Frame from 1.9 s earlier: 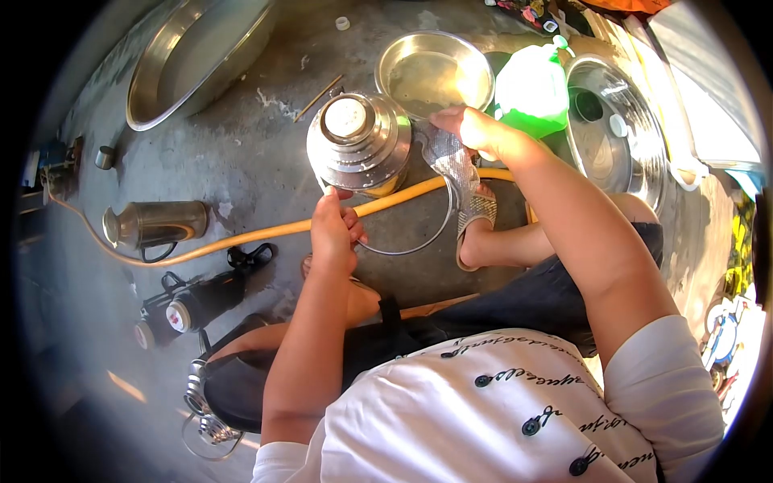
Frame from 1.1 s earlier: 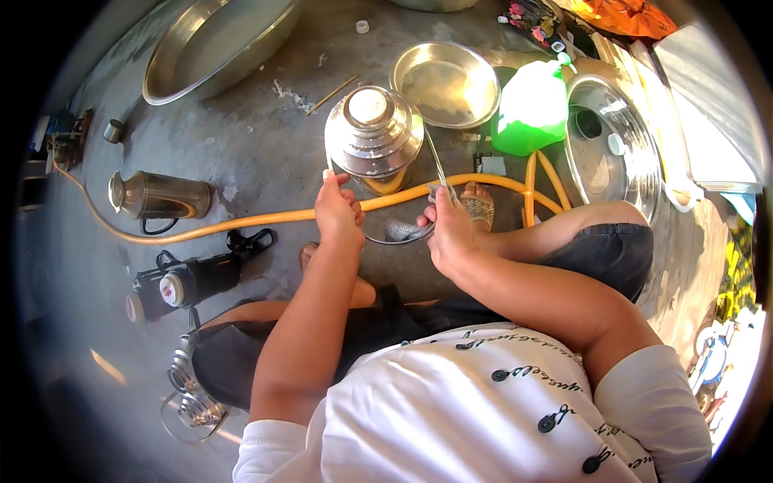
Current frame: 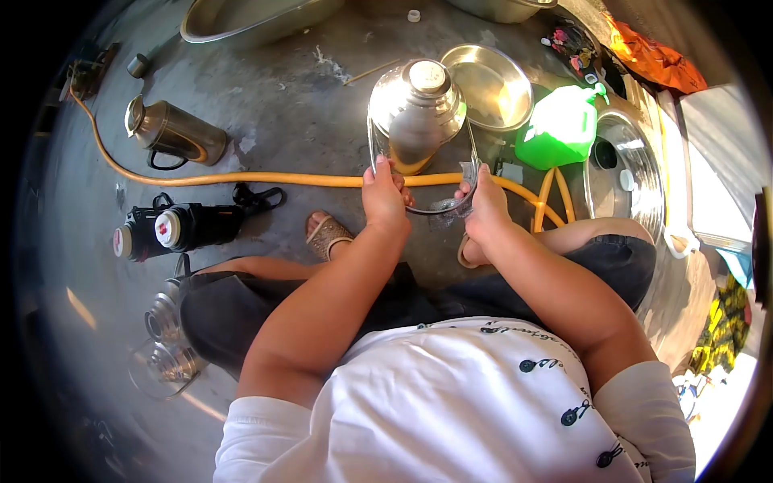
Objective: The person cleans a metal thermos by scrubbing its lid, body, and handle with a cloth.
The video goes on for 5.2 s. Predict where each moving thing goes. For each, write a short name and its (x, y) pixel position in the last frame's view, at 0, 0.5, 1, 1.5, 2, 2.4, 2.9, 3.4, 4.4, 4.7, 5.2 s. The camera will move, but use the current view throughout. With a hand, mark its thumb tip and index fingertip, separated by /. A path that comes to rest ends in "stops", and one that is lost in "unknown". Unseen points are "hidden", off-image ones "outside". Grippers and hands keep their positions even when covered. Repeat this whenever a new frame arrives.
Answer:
large steel thermos with loop handle: (417, 115) (416, 117) (432, 118) (452, 113) (436, 117) (361, 121) (379, 109) (351, 117) (322, 153) (330, 146) (319, 149)
gray scrubbing cloth: (466, 184) (510, 163) (504, 152) (512, 143) (514, 142) (483, 141) (341, 67) (419, 82) (357, 112) (378, 112) (358, 108)
left hand: (377, 154)/(389, 164) (363, 119)/(379, 129) (349, 96)/(349, 110) (439, 124)/(412, 98) (412, 73)/(403, 62) (277, 89)/(268, 92) (276, 94)/(275, 100) (275, 101)/(273, 111) (235, 131)/(247, 138) (240, 124)/(255, 137) (232, 139)/(242, 160)
right hand: (485, 165)/(470, 173) (551, 122)/(532, 124) (549, 129)/(532, 125) (553, 122)/(536, 116) (556, 128)/(539, 122) (518, 123)/(508, 118) (347, 65)/(345, 62) (421, 84)/(421, 81) (372, 119)/(370, 111) (386, 122)/(388, 111) (369, 115)/(370, 103)

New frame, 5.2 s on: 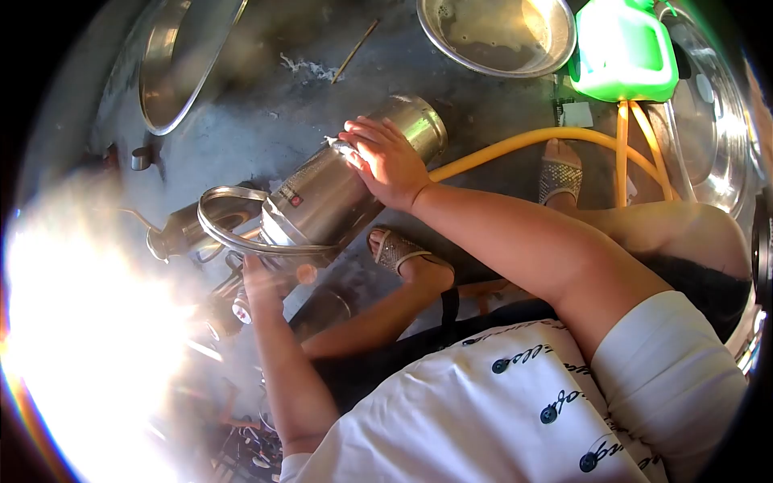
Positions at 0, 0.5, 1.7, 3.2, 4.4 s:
large steel thermos with loop handle: (335, 193) (339, 181) (335, 150) (323, 169) (329, 170)
gray scrubbing cloth: (343, 149) (408, 89) (329, 162) (377, 77) (387, 86)
left hand: (244, 244)/(267, 251) (247, 243)/(263, 245) (243, 234)/(266, 237) (238, 236)/(258, 236) (234, 231)/(250, 233)
right hand: (360, 150)/(355, 131) (398, 103)/(398, 87) (295, 190)/(285, 174) (363, 88)/(362, 72) (386, 86)/(380, 82)

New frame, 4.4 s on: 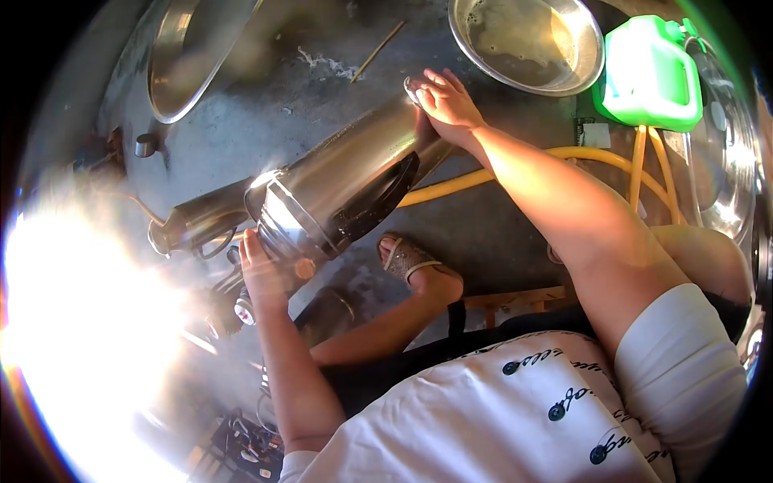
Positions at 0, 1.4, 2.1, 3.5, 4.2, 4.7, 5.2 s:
large steel thermos with loop handle: (348, 175) (336, 170) (331, 164) (322, 184) (373, 265) (389, 275) (412, 276)
gray scrubbing cloth: (414, 92) (376, 170) (397, 147) (324, 137) (368, 158) (396, 221) (453, 137)
left hand: (244, 233)/(261, 235) (237, 217)/(246, 220) (229, 192)/(232, 197) (279, 194)/(247, 189) (380, 273)/(329, 246) (392, 282)/(348, 258) (409, 287)/(372, 263)
right hand: (414, 92)/(406, 87) (382, 176)/(367, 177) (387, 166)/(348, 112) (328, 144)/(313, 105) (323, 113)/(308, 118) (251, 141)/(290, 163) (435, 80)/(425, 103)

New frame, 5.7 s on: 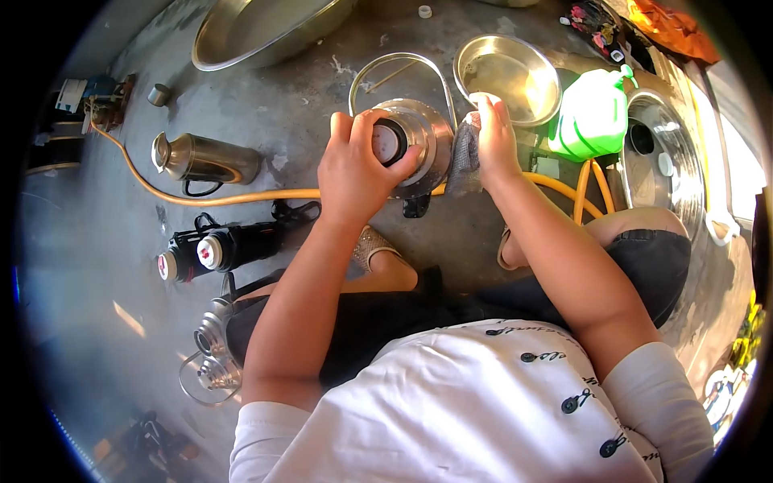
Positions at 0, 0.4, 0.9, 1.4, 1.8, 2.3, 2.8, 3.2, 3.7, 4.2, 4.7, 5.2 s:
large steel thermos with loop handle: (411, 147) (404, 145) (403, 147) (416, 128) (407, 117) (401, 115) (386, 125) (368, 125) (401, 115) (402, 114) (391, 118) (399, 128)
gray scrubbing cloth: (466, 150) (443, 146) (416, 107) (439, 90) (433, 77) (445, 152) (428, 170) (404, 167) (347, 122) (354, 79) (331, 101) (343, 141)
left hand: (414, 149)/(381, 120) (409, 149)/(380, 118) (413, 150)/(379, 116) (437, 128)/(395, 87) (423, 113)/(374, 80) (400, 114)/(375, 86) (340, 130)/(349, 122) (384, 146)/(387, 136) (333, 123)/(331, 111) (349, 74)/(348, 76) (330, 108)/(334, 106) (352, 155)/(346, 153)
right hand: (480, 103)/(469, 103) (435, 144)/(442, 122) (415, 106)/(417, 95) (446, 102)/(438, 81) (434, 79)/(427, 72) (448, 113)/(448, 93) (419, 153)/(424, 137) (402, 143)/(404, 141) (433, 81)/(423, 71) (439, 84)/(425, 78) (432, 77)/(415, 74) (433, 86)/(418, 84)

